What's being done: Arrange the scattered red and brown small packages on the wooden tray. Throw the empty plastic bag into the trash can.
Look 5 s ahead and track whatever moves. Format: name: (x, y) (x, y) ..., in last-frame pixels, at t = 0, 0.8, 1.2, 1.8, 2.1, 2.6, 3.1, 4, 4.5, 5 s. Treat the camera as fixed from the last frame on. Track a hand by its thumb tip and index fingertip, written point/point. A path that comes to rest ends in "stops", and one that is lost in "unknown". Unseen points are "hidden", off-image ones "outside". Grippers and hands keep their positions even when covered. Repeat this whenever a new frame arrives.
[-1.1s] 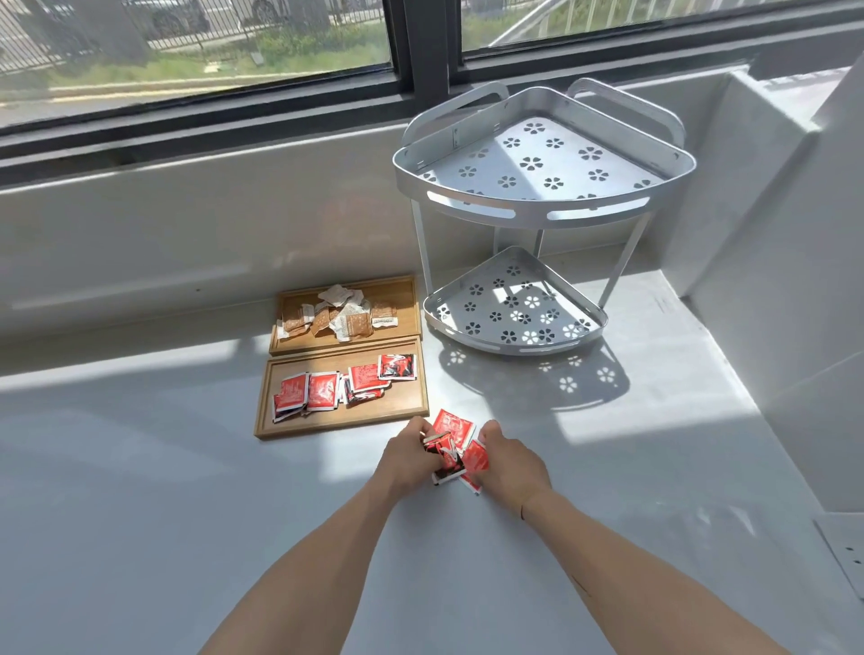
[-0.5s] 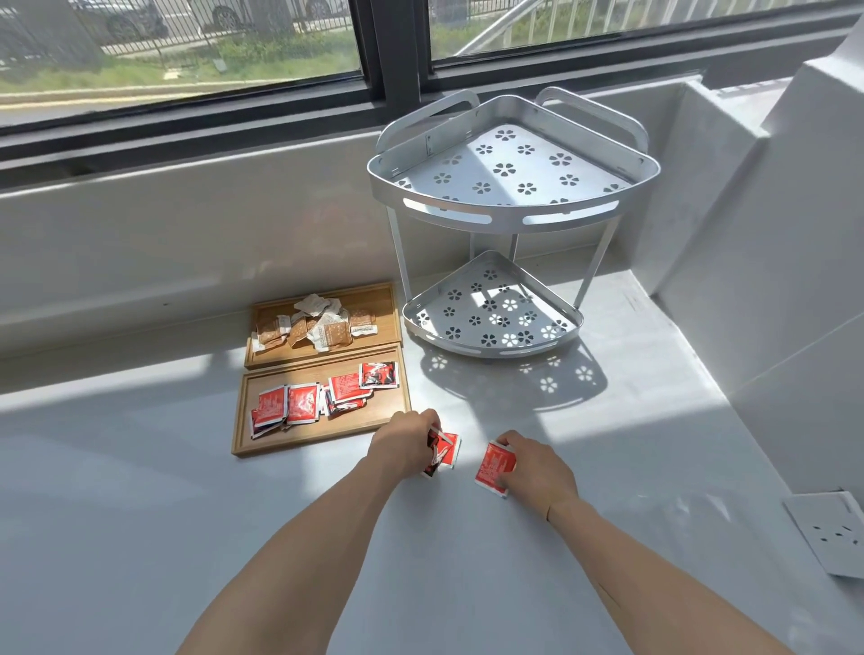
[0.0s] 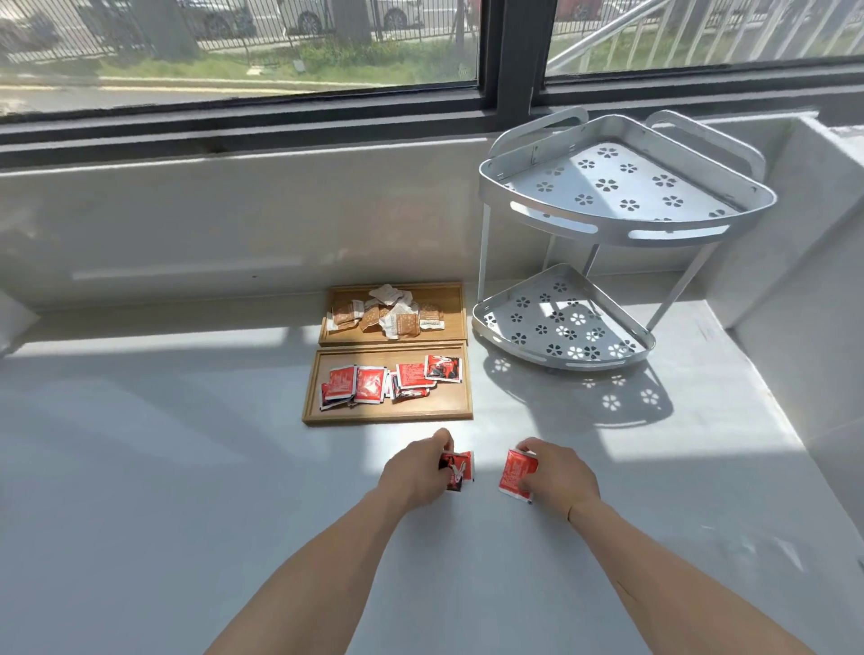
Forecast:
bunch of red and black packets: (458, 469) (371, 386) (373, 386) (366, 383) (366, 383) (366, 383) (366, 383) hidden hidden hidden
small stack of red packets: (517, 473) (434, 387) (432, 384) (434, 383) (434, 383) (434, 383) (434, 383) (434, 383) hidden hidden
clear plastic bag: hidden hidden hidden hidden (679, 604) (679, 604) (679, 604) (682, 625) outside outside
clear plastic zip bag: hidden hidden hidden hidden (746, 577) (746, 577) (746, 577) (747, 596) outside outside
left hand: (440, 468)/(442, 454) (358, 380)/(368, 363) (364, 379)/(367, 358) (371, 414)/(373, 392) (419, 479)/(425, 453) (598, 583)/(597, 551) (697, 593)/(697, 529) (668, 561)/(677, 532) outside outside
right hand: (529, 478)/(511, 454) (432, 377)/(431, 369) (426, 373)/(429, 358) (436, 425)/(450, 408) (487, 506)/(504, 492) outside outside outside outside outside

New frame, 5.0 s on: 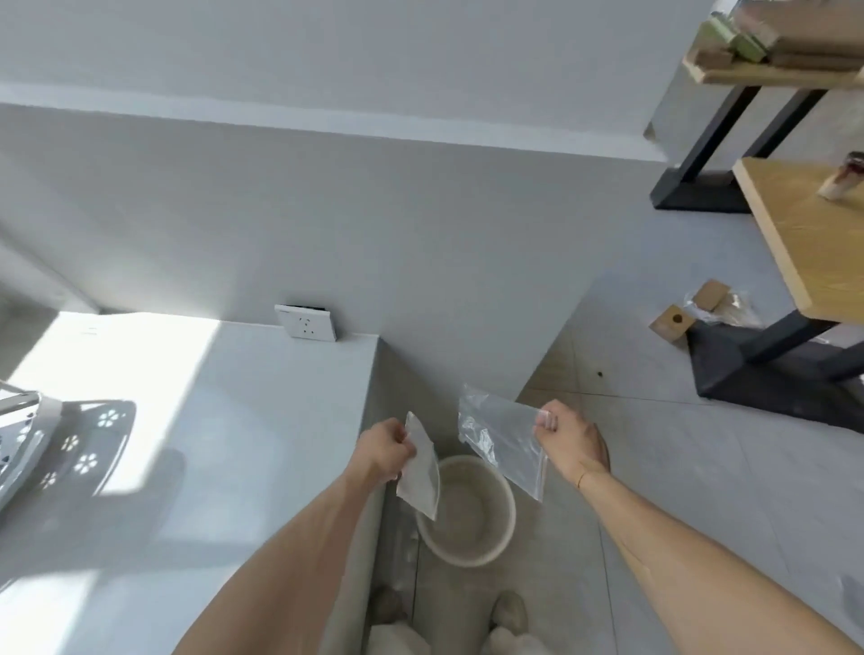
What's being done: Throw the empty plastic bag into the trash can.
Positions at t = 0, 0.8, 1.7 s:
clear plastic bag: (420, 469) (450, 499) (450, 510)
clear plastic zip bag: (504, 438) (496, 507) (474, 514)
left hand: (408, 448)/(408, 449) (441, 496)/(442, 494) (451, 513)/(442, 508)
right hand: (544, 428)/(540, 430) (518, 485)/(517, 488) (487, 509)/(488, 508)

